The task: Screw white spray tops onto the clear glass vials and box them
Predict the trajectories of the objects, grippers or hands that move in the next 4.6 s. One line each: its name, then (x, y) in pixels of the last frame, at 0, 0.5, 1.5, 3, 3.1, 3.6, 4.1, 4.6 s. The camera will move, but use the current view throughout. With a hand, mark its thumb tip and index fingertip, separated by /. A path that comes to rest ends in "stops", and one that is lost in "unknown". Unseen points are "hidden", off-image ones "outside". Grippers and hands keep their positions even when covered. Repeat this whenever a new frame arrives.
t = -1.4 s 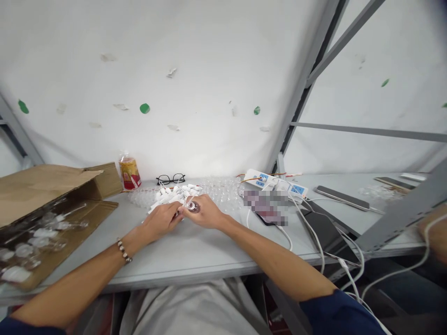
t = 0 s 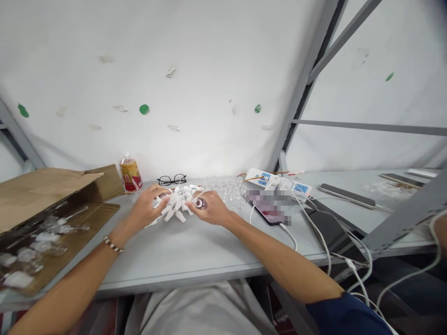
clear glass vial: (200, 204) (198, 207) (196, 207) (205, 191) (215, 181) (219, 176) (209, 177) hidden
white spray top with tube: (188, 201) (187, 207) (183, 210) hidden hidden hidden hidden hidden
left hand: (168, 197)/(170, 194) (139, 200)/(135, 203) (184, 214)/(180, 216) (173, 206)/(167, 207) (174, 206)/(168, 207) (173, 206)/(168, 207) (174, 207)/(170, 210) (174, 208)/(171, 210)
right hand: (186, 203)/(200, 210) (184, 207)/(202, 212) (181, 210)/(192, 215) (193, 190)/(199, 194) (200, 180)/(207, 185) (206, 177)/(211, 175) (199, 178)/(202, 179) (195, 189)/(202, 189)

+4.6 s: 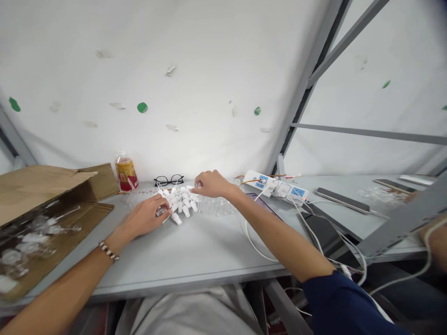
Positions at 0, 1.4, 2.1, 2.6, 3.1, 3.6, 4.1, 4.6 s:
clear glass vial: hidden hidden hidden hidden (111, 198) (177, 209) (184, 207) (183, 208)
right hand: (192, 191)/(200, 191) (199, 209)/(192, 191) (183, 200)/(184, 185) (184, 205)/(185, 189) (180, 207)/(182, 193) (172, 216)/(182, 215) (181, 197)/(188, 212) (170, 211)/(179, 214)

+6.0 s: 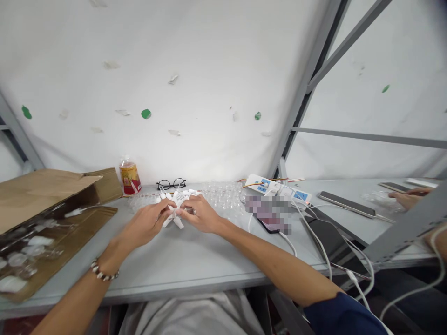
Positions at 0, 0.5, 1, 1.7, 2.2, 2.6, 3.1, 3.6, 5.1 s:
clear glass vial: (185, 211) (182, 211) (181, 216) (187, 207) (190, 209) (191, 215) (191, 217) (194, 210) (191, 209)
white spray top with tube: (172, 210) (161, 209) (167, 213) (173, 205) (176, 216) (179, 222) (180, 225) (185, 215) (160, 210)
left hand: (171, 211)/(175, 210) (159, 198)/(161, 207) (174, 218)/(173, 213) (169, 204)/(171, 205) (180, 218)/(178, 220) (182, 226)/(179, 232) (181, 228)/(179, 236) (143, 196)/(144, 194) (164, 207)/(161, 210)
right hand: (175, 212)/(186, 218) (180, 214)/(179, 215) (172, 222)/(179, 218) (174, 209)/(177, 213) (172, 219)/(188, 220) (178, 229)/(191, 230) (178, 233)/(193, 230) (181, 220)/(195, 220) (173, 218)/(185, 219)

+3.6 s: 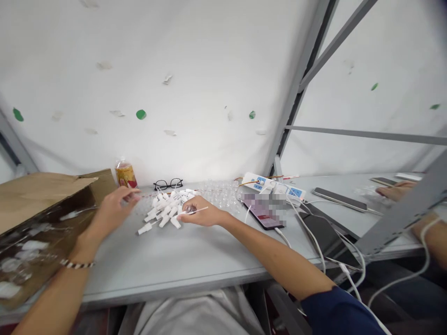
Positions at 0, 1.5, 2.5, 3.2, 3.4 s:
clear glass vial: (191, 209) (188, 208) (190, 200) (226, 176) (239, 192)
white spray top with tube: (182, 215) (157, 211) hidden hidden hidden
left hand: (139, 197)/(141, 195) (160, 208)/(158, 210) (154, 213)/(155, 210) (157, 214)/(156, 213) (158, 215)/(157, 214)
right hand: (178, 219)/(191, 220) (170, 218)/(181, 219) (189, 206)/(186, 207) (217, 179)/(219, 178) (233, 198)/(237, 198)

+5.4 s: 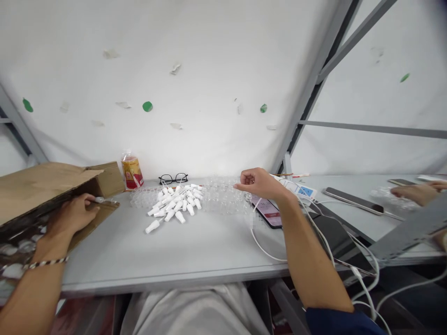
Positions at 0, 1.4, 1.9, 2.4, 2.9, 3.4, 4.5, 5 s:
clear glass vial: hidden (194, 218) (191, 221) (193, 218) (203, 202) (201, 211) (199, 225) (196, 229)
white spray top with tube: hidden (178, 219) (176, 223) (177, 217) (153, 206) (177, 219) (186, 218) (182, 224)
right hand: (233, 187)/(248, 188) (185, 231)/(191, 223) (185, 232)/(190, 227) (184, 230)/(193, 225) (189, 204)/(202, 209) (179, 213)/(190, 223) (183, 222)/(197, 230) (179, 229)/(191, 233)

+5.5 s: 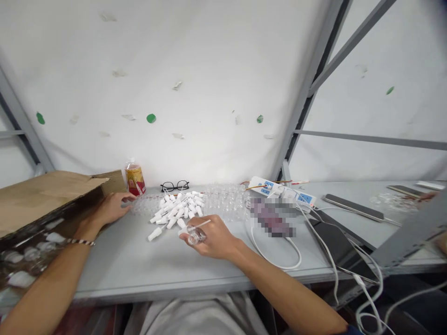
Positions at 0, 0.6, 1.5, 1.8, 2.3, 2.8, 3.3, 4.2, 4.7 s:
clear glass vial: (196, 235) (196, 229) (189, 227) (192, 228) (208, 218) (245, 215) hidden hidden hidden
white spray top with tube: (184, 232) (185, 229) (171, 212) hidden hidden hidden hidden hidden hidden
clear vial with white spray top: (109, 208) (109, 208) (109, 208) (109, 208) (109, 208) (109, 208) (116, 210) (127, 213) (170, 194)
left hand: (133, 207)/(137, 201) (188, 233)/(182, 234) (175, 213)/(173, 210) (179, 218)/(177, 217) (177, 216)/(176, 218) (174, 214)/(173, 217) (140, 196)/(137, 197) (132, 217)/(132, 211) (168, 215)/(173, 207)
right hand: (182, 236)/(194, 240) (183, 234)/(195, 237) (183, 238)/(187, 220) (187, 233)/(188, 229) (202, 220)/(203, 219) (241, 213)/(245, 213) (240, 208)/(245, 206) (225, 213)/(237, 217) (211, 209)/(214, 227)

